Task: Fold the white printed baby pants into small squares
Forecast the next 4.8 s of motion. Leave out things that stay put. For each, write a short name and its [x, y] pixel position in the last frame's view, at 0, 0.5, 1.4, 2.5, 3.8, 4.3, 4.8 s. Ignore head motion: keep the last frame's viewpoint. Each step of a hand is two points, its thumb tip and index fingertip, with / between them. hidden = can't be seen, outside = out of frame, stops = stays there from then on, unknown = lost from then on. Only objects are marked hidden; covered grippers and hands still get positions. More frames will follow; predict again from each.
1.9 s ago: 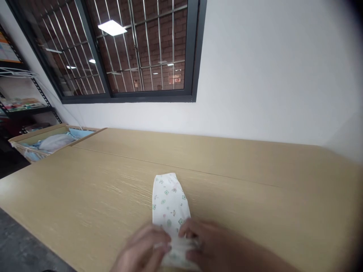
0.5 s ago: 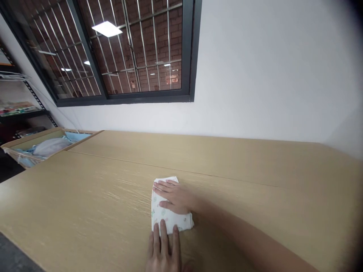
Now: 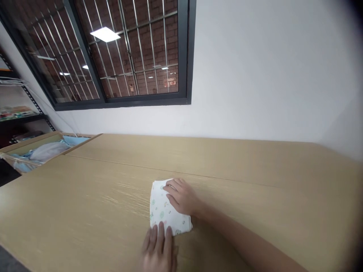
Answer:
white printed baby pants: [169, 209] [167, 200] [167, 189] [165, 189] [168, 190] stops
left hand: [168, 243]/[170, 228] [154, 213]/[157, 216] [159, 185]/[155, 173] [167, 202]/[163, 182] [178, 215]/[181, 201] [182, 229]/[184, 203] [160, 190]/[159, 193]
right hand: [168, 196]/[162, 191] [185, 221]/[177, 210] [171, 177]/[170, 173] [164, 199]/[164, 180] [166, 186]/[159, 176] [170, 192]/[161, 183] [178, 179]/[175, 167]

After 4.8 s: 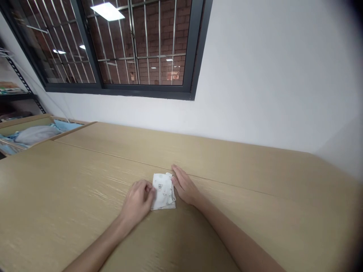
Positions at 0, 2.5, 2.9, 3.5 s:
white printed baby pants: [163, 191] outside outside [162, 210]
right hand: [173, 178]/[171, 165] outside [162, 221]/[166, 206] [185, 170]/[182, 172]

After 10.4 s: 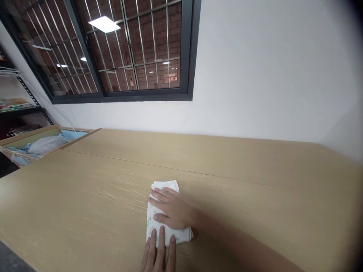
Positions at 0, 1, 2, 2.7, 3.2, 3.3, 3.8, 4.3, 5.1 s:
white printed baby pants: [168, 215] [167, 205] [168, 187] [165, 192] [165, 191] [166, 190] [171, 186] [174, 192] [170, 192]
right hand: [154, 219]/[147, 201] [184, 250]/[174, 220] [175, 181]/[172, 175] [169, 198]/[167, 180] [171, 201]/[166, 184] [175, 202]/[167, 183] [180, 175]/[178, 171] [181, 174]/[177, 165] [177, 188]/[171, 175]

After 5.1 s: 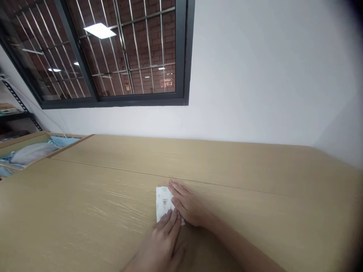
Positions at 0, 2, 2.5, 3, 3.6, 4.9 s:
white printed baby pants: [167, 206] outside outside outside [170, 225] [169, 211]
right hand: [175, 200]/[168, 185] outside unknown

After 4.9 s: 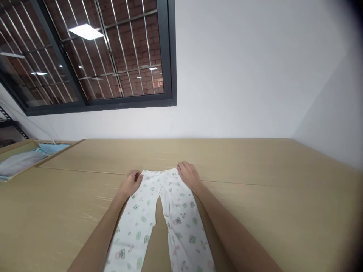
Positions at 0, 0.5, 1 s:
white printed baby pants: [161, 210] [161, 205] [164, 201]

